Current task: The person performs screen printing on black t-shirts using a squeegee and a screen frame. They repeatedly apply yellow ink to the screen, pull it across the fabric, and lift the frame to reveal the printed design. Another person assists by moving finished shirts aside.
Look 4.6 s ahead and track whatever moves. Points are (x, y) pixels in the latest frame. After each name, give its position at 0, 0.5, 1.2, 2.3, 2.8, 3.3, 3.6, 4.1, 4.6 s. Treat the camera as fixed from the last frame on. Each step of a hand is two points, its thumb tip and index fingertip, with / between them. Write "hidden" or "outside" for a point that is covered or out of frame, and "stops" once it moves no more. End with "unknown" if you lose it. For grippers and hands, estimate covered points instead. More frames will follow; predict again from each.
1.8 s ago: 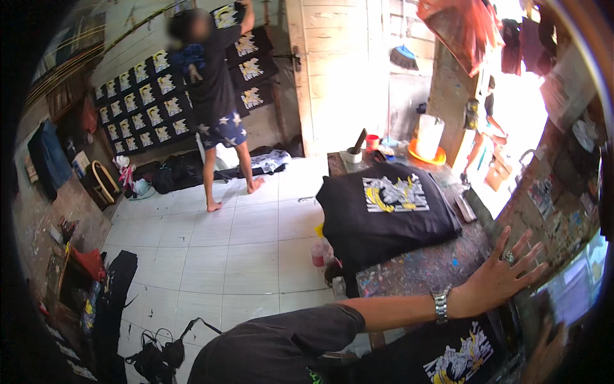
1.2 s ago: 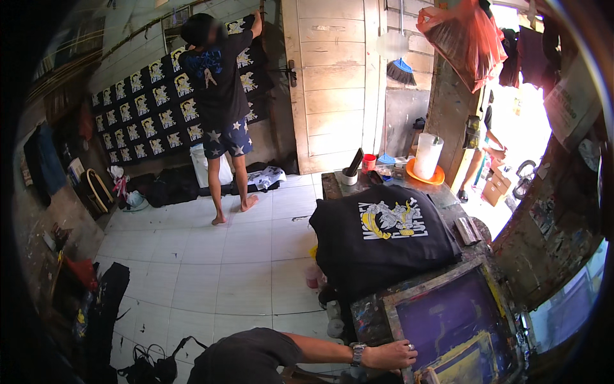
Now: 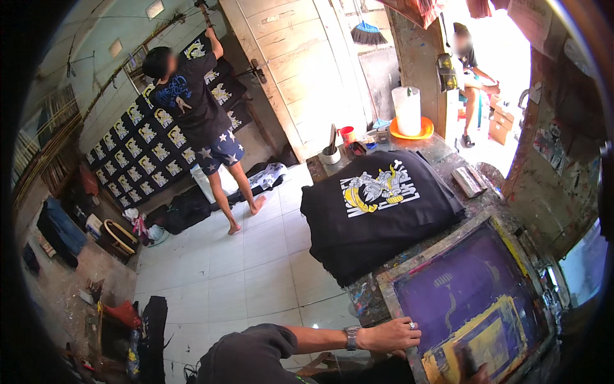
wooden screen printing frame with purple mesh: (465, 302) (475, 301) (577, 258) hidden (567, 227) (562, 221) (575, 247) stops
squeegee: (467, 363) (455, 375) hidden hidden hidden hidden hidden hidden hidden
black printed t-shirt: (458, 368) (458, 368) (458, 368) (460, 363) (391, 202) (388, 217) stops
black printed t-shirt: hidden hidden hidden hidden (462, 360) (452, 362) (459, 371) stops
clear plastic alignment sheet: hidden hidden hidden hidden hidden hidden (494, 380) (510, 378) (510, 378)
left hand: (401, 354)/(413, 341) (417, 348)/(430, 330) outside/(494, 382) (516, 247)/(522, 255) (303, 170)/(311, 170) (404, 343)/(420, 335) (424, 365)/(449, 351) (431, 377)/(450, 359) (428, 379)/(445, 362)
right hand: (465, 352)/(480, 348) (449, 381)/outside unknown

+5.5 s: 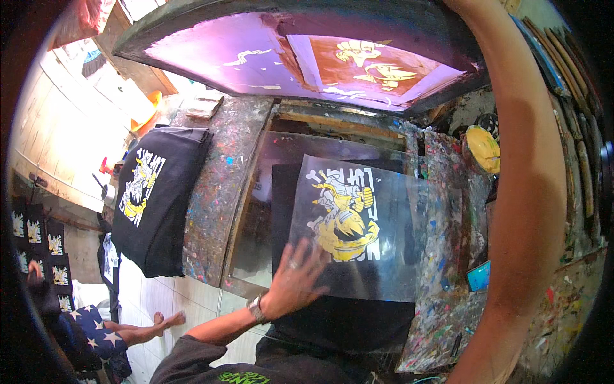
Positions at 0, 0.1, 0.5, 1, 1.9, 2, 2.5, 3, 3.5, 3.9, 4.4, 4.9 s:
wooden screen printing frame with purple mesh: (302, 56) (319, 46) (316, 48) (303, 50) (307, 57) (304, 59) (284, 138) (301, 191) (299, 192) (300, 189) (301, 190) (308, 184)
squeegee: hidden hidden hidden hidden hidden hidden (331, 111) (346, 256) (340, 246) (364, 190) (358, 155) (371, 154)
black printed t-shirt: (341, 248) (351, 248) (351, 246) (347, 245) (348, 249) (347, 249) (335, 318) stops
left hand: (333, 292)/(336, 266) (340, 321)/(355, 297) (365, 335)/(383, 313) (343, 317)/(352, 288) (295, 274)/(300, 243) (294, 273)/(298, 244) (238, 170)/(223, 123) (274, 270)/(264, 254) stops
right hand: outside outside outside outside outside outside (336, 127)/(396, 119) (334, 264)/(345, 254) (334, 249)/(335, 248) (357, 197)/(361, 190) (339, 160)/(357, 151) (357, 152)/(368, 149)

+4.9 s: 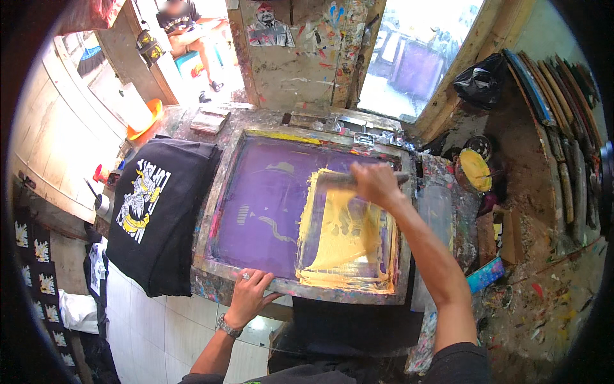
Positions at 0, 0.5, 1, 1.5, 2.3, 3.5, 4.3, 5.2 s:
wooden screen printing frame with purple mesh: (305, 211) (306, 218) (310, 213) (317, 163) (330, 84) (318, 69) stops
squeegee: (363, 180) (353, 245) (352, 278) (375, 134) outside hidden outside (421, 13)
black printed t-shirt: (355, 326) (355, 326) (355, 326) (355, 326) (350, 262) (118, 310) (118, 310) hidden
left hand: (279, 295)/(272, 277) (270, 303)/(267, 284) (273, 294)/(265, 273) (326, 250)/(318, 233) (298, 173)/(308, 171) (289, 269)/(276, 253) (291, 265)/(281, 256) (183, 150)/(187, 145)
right hand: (350, 179)/(360, 176) (331, 249)/(352, 242) (330, 284)/(354, 271) (368, 158)/(429, 146) (390, 8)/(420, 32) (400, 4)/(432, 21) (406, 6)/(432, 17) (435, 12)/(446, 22)

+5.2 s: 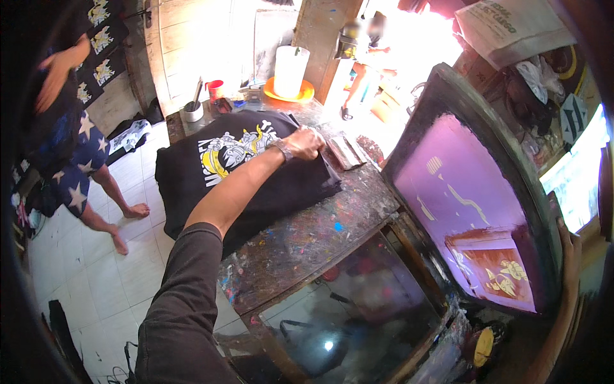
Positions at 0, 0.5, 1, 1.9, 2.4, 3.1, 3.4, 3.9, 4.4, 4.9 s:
wooden screen printing frame with purple mesh: (470, 202) (472, 207) (479, 215) (486, 238) (482, 241) (482, 240) (484, 247) (484, 240) (490, 244) (489, 239)
squeegee: (556, 216) (554, 221) (548, 212) (540, 196) hidden hidden hidden hidden hidden hidden
black printed t-shirt: (245, 173) (250, 169) (250, 166) (393, 337) (381, 342) (388, 344) (374, 339) (367, 337) (387, 329) (387, 340)
left hand: (311, 150)/(316, 149) (317, 172)/(308, 151) (306, 156)/(302, 152) (377, 341)/(389, 328) (331, 375)/(341, 366) outside (310, 307)/(310, 296) (270, 309)/(276, 290) (390, 339)/(406, 317) outside/(389, 376)
right hand: (566, 225)/(562, 231) (562, 227)/(559, 235) (556, 221)/(556, 242) (548, 202)/(543, 205) (551, 201)/(554, 202) (548, 201)/(551, 198) (555, 214)/(552, 212) (560, 216)/(553, 216) (556, 210)/(556, 200) (554, 208)/(554, 200)

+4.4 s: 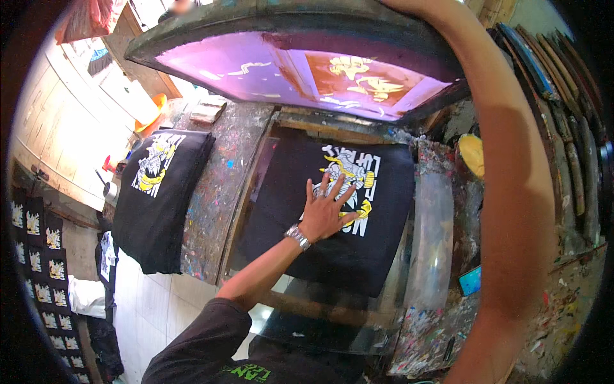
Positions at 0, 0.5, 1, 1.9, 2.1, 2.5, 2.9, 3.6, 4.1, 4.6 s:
wooden screen printing frame with purple mesh: (302, 69) (304, 66) (307, 66) (300, 66) (299, 64) (303, 63) (306, 72) (306, 67) (280, 81) (288, 202)
black printed t-shirt: (328, 211) (328, 221) (317, 218) (331, 231) (330, 230) (328, 231) (330, 232) (330, 229) (297, 305) (297, 305)
clear plastic alignment sheet: (430, 240) (430, 240) (430, 240) (430, 240) (430, 240) (430, 240) (430, 240) (430, 240) (389, 237) (440, 243)
left hand: (355, 217)/(353, 187) (377, 287)/(381, 252) (321, 248)/(320, 220) (337, 271)/(326, 243) (337, 272)/(326, 245) (333, 274)/(323, 246) (291, 265)/(287, 234) (288, 267)/(288, 235) (358, 262)/(362, 234) (265, 278)/(256, 263)
right hand: outside outside outside outside outside outside outside outside outside/(380, 21) (311, 284)/(319, 268)

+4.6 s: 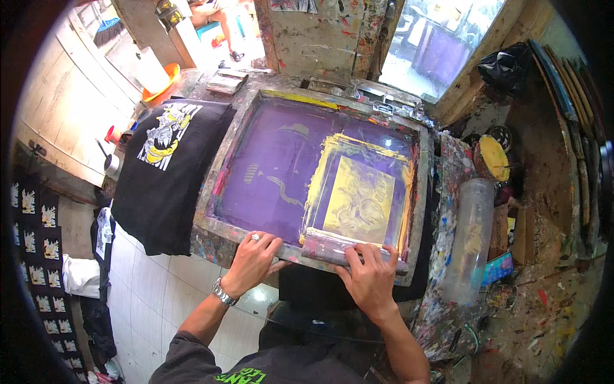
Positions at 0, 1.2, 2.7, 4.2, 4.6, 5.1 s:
wooden screen printing frame with purple mesh: (317, 182) (312, 179) (318, 183) (344, 42) (347, 44) (341, 44)
squeegee: (350, 252) (372, 183) (368, 216) outside outside outside
black printed t-shirt: (326, 293) (326, 293) (326, 293) (348, 215) (356, 217) (349, 226)
left hand: (286, 263)/(277, 246) (292, 261)/(283, 244) (284, 269)/(278, 250) (297, 141)/(297, 131) (314, 138)/(312, 127) (331, 107)/(327, 101)
right hand: (337, 269)/(348, 253) (359, 192)/(371, 183) (361, 216)/(370, 212) outside/(453, 5) outside/(462, 11) outside

